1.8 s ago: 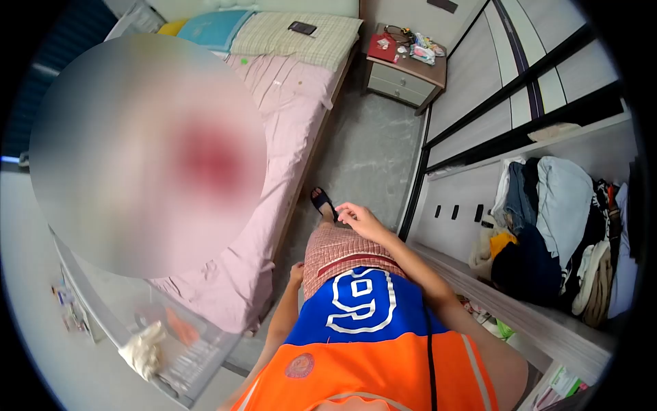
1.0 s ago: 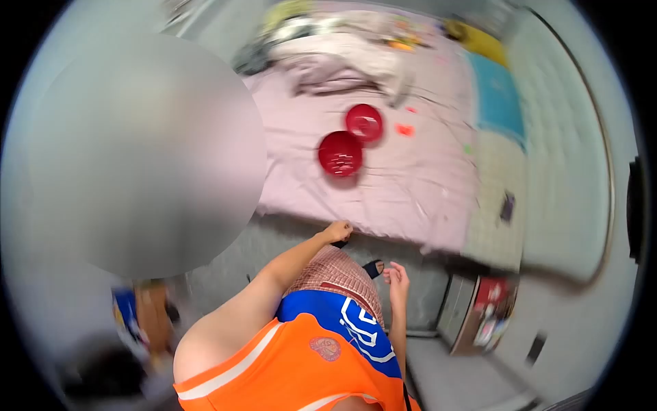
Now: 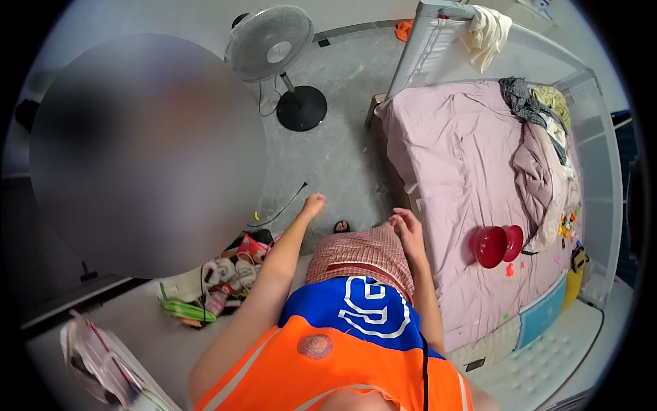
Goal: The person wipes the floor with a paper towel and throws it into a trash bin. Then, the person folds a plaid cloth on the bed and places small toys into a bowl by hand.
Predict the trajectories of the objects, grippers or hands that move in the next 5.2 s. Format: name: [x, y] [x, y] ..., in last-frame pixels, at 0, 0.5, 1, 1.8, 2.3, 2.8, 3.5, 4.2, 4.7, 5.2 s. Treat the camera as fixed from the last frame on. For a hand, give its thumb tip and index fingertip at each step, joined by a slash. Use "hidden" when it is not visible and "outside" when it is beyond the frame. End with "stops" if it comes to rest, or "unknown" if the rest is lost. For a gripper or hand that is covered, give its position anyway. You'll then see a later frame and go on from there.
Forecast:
left hand: [323, 198]/[325, 199] [349, 111]/[349, 115] [356, 31]/[356, 34] [415, 6]/[414, 10] [465, 4]/[464, 8] [472, 8]/[470, 10] [511, 28]/[510, 32] [503, 36]/[502, 40] [467, 28]/[468, 31] [429, 21]/[429, 24]
right hand: [398, 217]/[394, 211] [455, 69]/[456, 68] [495, 13]/[511, 25] outside outside outside outside outside outside outside

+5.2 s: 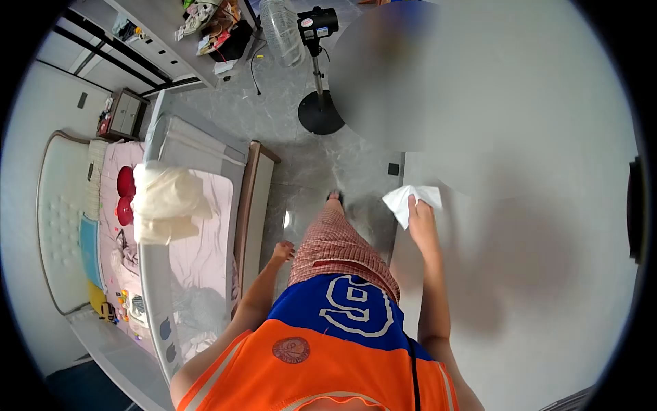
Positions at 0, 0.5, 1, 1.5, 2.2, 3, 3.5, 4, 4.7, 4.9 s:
white paper towel: [409, 201] [372, 45] outside outside outside [240, 27] [242, 88] [260, 113] [260, 136] [262, 148]
left hand: [293, 244]/[294, 245] [328, 102]/[327, 109] [366, 6]/[366, 7] [340, 9]/[341, 11] [303, 4]/[304, 5] [280, 28]/[281, 29] [264, 71]/[263, 72] [281, 99]/[281, 100] [296, 94]/[295, 96] [294, 89]/[294, 89]
right hand: [412, 196]/[411, 209] [386, 35]/[386, 43] outside outside outside [239, 27]/[240, 31] [247, 83]/[244, 89] [271, 108]/[264, 116] [263, 133]/[259, 138] [263, 145]/[261, 151]

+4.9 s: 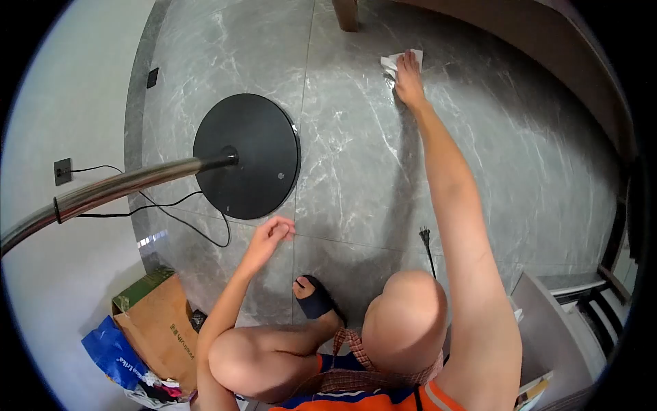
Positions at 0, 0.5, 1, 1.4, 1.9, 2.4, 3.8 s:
white paper towel: [401, 64] [385, 161] [433, 96] [394, 128] [424, 199] [376, 195] [419, 73]
left hand: [286, 227]/[292, 227] [295, 211]/[302, 211] [289, 231]/[296, 230] [294, 233]/[301, 233] [317, 238]/[324, 237] [336, 249]/[343, 247] [322, 223]/[331, 218]
right hand: [400, 75]/[401, 55] [381, 178]/[368, 159] [422, 108]/[410, 88] [392, 147]/[377, 125] [420, 215]/[416, 197] [371, 215]/[362, 197] [416, 92]/[403, 69]

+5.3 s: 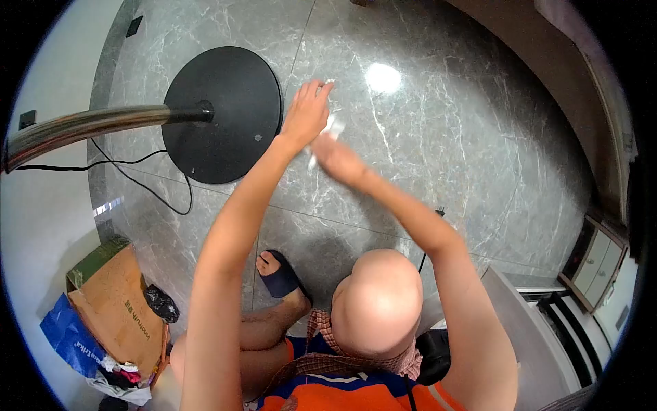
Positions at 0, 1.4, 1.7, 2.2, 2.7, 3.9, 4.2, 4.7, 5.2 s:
white paper towel: [327, 138] [364, 111] [289, 229] [456, 143] [410, 181] hidden hidden hidden hidden
left hand: [322, 104]/[332, 83] [256, 164]/[264, 145] [250, 187]/[257, 169] [309, 187]/[318, 169] [320, 174]/[328, 157] unknown
right hand: [325, 156]/[315, 141] [353, 132]/[349, 111] [304, 246]/[286, 237] [435, 149]/[446, 135] [408, 205]/[407, 188] unknown

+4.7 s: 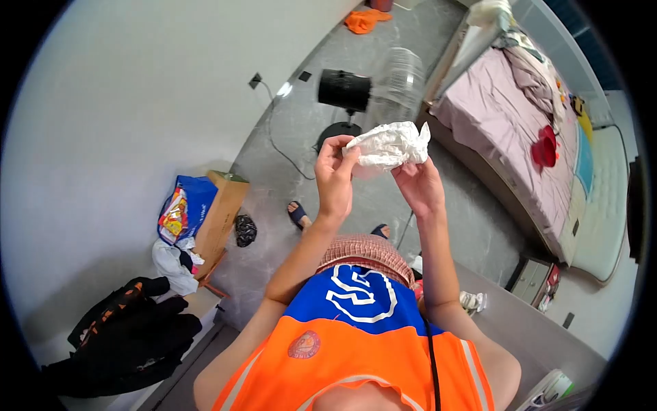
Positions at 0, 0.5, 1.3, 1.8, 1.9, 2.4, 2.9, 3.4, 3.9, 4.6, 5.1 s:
white paper towel: [388, 147] [224, 100] outside outside outside outside outside outside hidden hidden hidden
left hand: [356, 148]/[353, 140] [203, 100]/[203, 101] outside outside outside outside outside outside outside unknown
right hand: [424, 148]/[407, 135] [252, 91]/[242, 90] outside outside outside outside outside outside outside unknown

